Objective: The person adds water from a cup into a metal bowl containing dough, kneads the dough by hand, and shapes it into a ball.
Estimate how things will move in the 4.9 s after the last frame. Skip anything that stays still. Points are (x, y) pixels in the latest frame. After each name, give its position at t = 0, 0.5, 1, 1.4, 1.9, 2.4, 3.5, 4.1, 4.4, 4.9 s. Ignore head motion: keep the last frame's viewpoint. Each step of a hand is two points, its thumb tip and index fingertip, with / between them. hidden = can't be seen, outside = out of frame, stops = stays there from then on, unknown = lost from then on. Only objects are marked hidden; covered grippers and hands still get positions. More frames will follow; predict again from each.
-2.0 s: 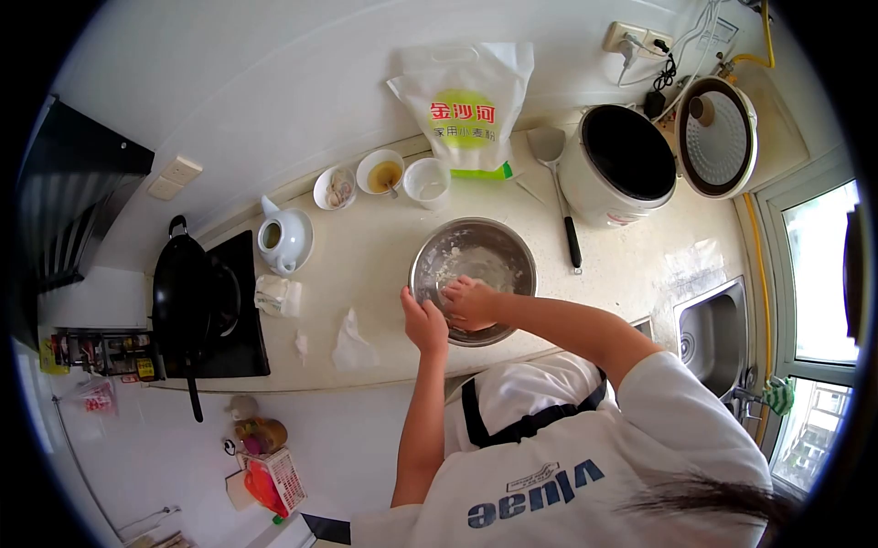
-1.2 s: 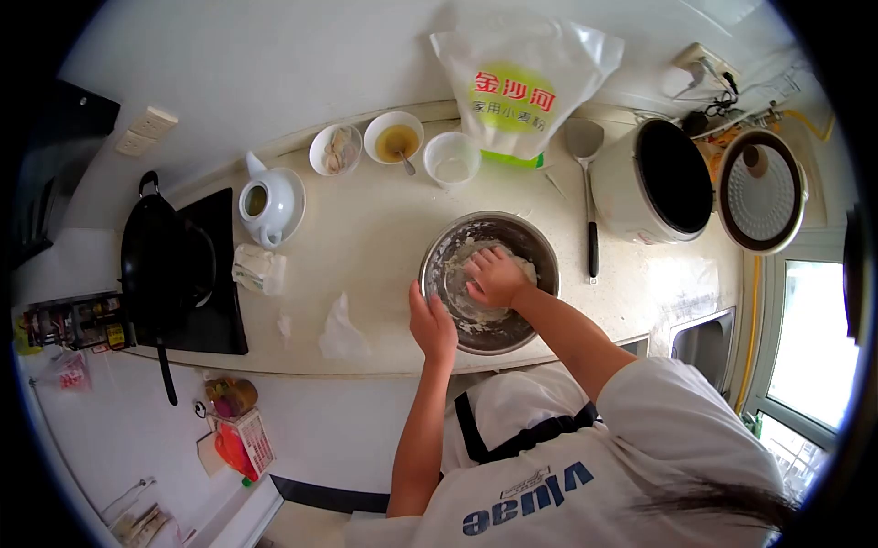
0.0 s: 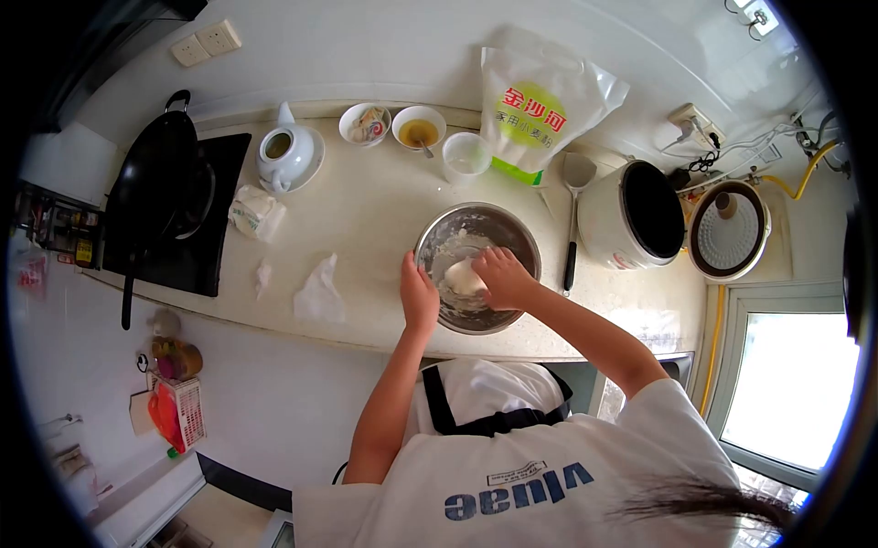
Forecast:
lump of white dough: (468, 278) (458, 282) (461, 279) (482, 304) (479, 293) (469, 279) (482, 303) (458, 275) stops
left hand: (420, 266)/(412, 250) (421, 266)/(412, 253) (422, 264)/(414, 248) (422, 265)/(412, 250) (421, 264)/(413, 249) (421, 263)/(413, 250) (448, 320)/(431, 310) (429, 254)/(434, 259) stops
right hand: (482, 289)/(476, 258) (447, 270)/(449, 259) (449, 256)/(454, 253) (458, 302)/(465, 285) (477, 276)/(477, 267) (437, 281)/(429, 270) (481, 296)/(483, 279) (433, 281)/(437, 287) (439, 289)/(445, 286) (446, 286)/(452, 288)

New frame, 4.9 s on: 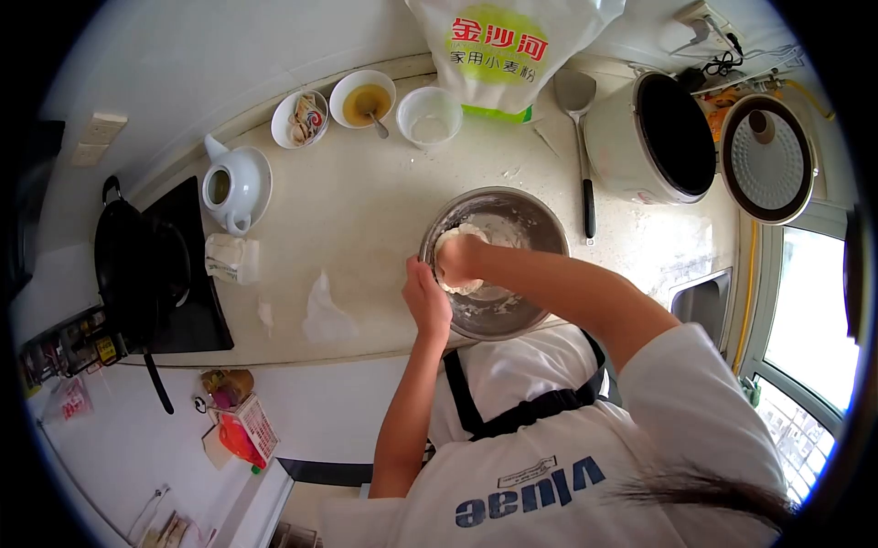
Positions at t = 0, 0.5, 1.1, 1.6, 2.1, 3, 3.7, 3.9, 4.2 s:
lump of white dough: (461, 259) (463, 258) (463, 257) (464, 257) (462, 259) (460, 263) (469, 284) (470, 283) (465, 277)
left hand: (422, 263)/(432, 263) (422, 264)/(430, 265) (427, 265)/(428, 257) outside unknown
right hand: (451, 274)/(459, 271) (454, 271)/(462, 268) (467, 280)/(464, 275) (468, 297)/(473, 293) unknown

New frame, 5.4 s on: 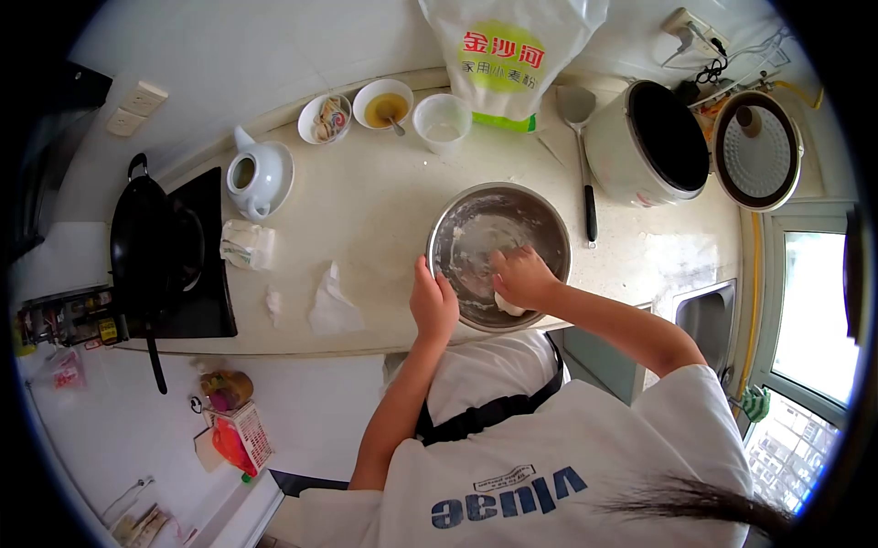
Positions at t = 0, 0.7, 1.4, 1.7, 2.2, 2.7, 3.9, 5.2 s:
lump of white dough: (513, 295) (486, 262) (481, 271) (477, 264) (473, 264) (469, 270) (484, 259) (495, 259)
right hand: (496, 282)/(495, 267) (480, 220)/(485, 223) (484, 259)/(494, 248) (466, 233)/(472, 223) (456, 230)/(461, 225) (468, 273)/(464, 248) (478, 234)/(471, 232) (463, 289)/(457, 277)

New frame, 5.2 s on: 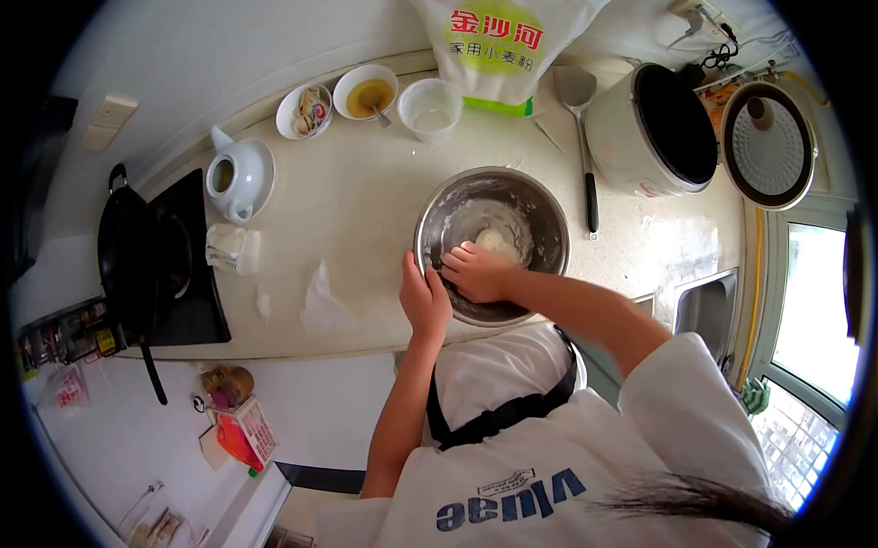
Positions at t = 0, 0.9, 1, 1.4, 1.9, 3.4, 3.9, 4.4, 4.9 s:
stainless steel mixing bowl: (491, 247) (486, 253) (487, 252) (482, 253) (466, 253) (483, 253) (487, 252) (480, 250) (487, 253)
lump of white dough: (491, 255) (482, 283) (485, 286) (515, 235) (503, 243) (511, 235) (510, 285) (483, 272) (493, 276)
right hand: (458, 287)/(451, 275) (489, 281)/(469, 260) (493, 277)/(471, 259) (522, 238)/(512, 209) (480, 230)/(484, 222) (497, 185)/(498, 208) (479, 266)/(472, 245) (459, 226)/(458, 217) (480, 294)/(470, 288)

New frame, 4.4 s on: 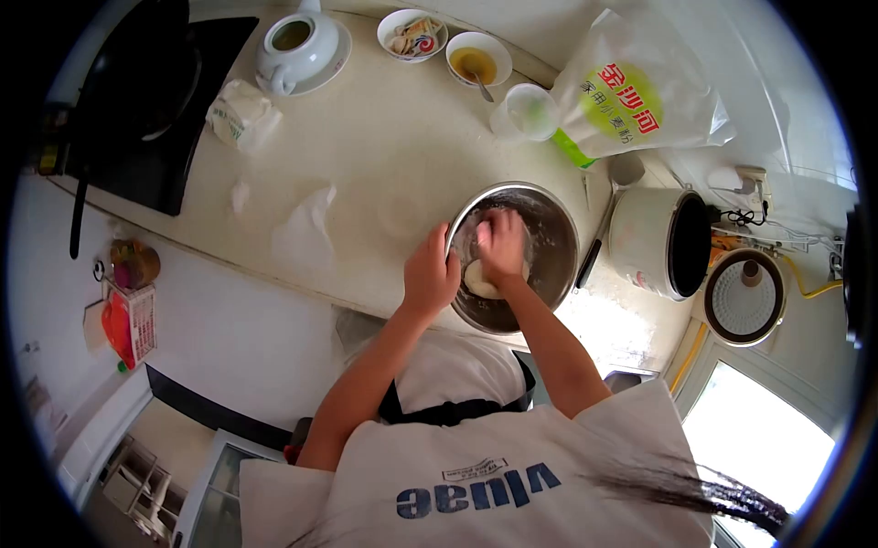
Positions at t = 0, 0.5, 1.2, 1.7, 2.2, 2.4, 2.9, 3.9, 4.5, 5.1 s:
lump of white dough: (488, 275) (495, 284) (521, 275) (502, 262) (505, 281) (504, 290) (495, 273) (503, 284) (489, 258) (494, 252)
right hand: (490, 224)/(492, 217) (475, 294)/(469, 284) (505, 268)/(504, 251) (470, 253)/(471, 246) (517, 254)/(525, 254) (499, 260)/(508, 262) (474, 244)/(480, 236) (485, 267)/(492, 260) (465, 248)/(465, 230) (485, 197)/(490, 210)

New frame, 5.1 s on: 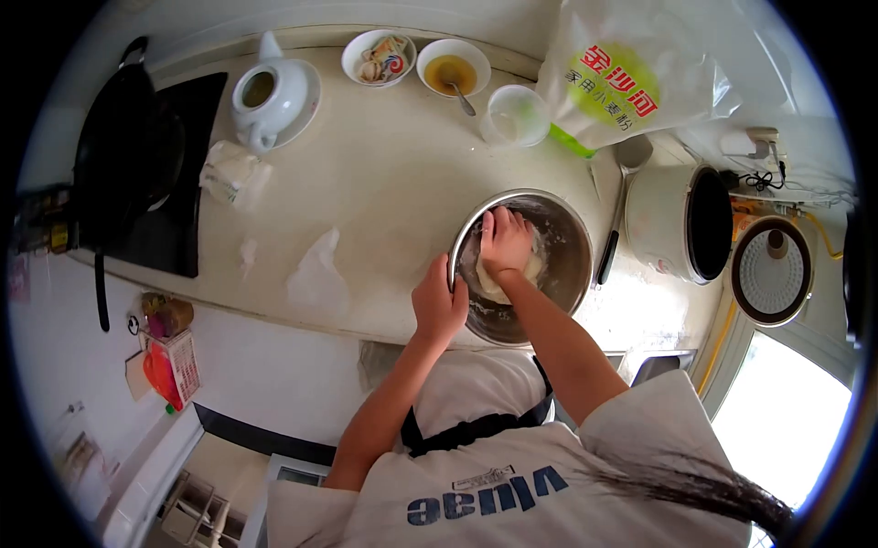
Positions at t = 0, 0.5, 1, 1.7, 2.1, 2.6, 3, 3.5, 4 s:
lump of white dough: (505, 267) (505, 282) (506, 273) (507, 266) (507, 267) (500, 269) (504, 280) (518, 288) (508, 275)
right hand: (487, 214)/(495, 225) (489, 250)/(494, 238) (490, 234)/(497, 222) (472, 241)/(482, 227) (473, 235)/(483, 223) (502, 263)/(502, 236) (506, 279)/(504, 258) (509, 282)/(510, 255) (507, 249)/(510, 239)

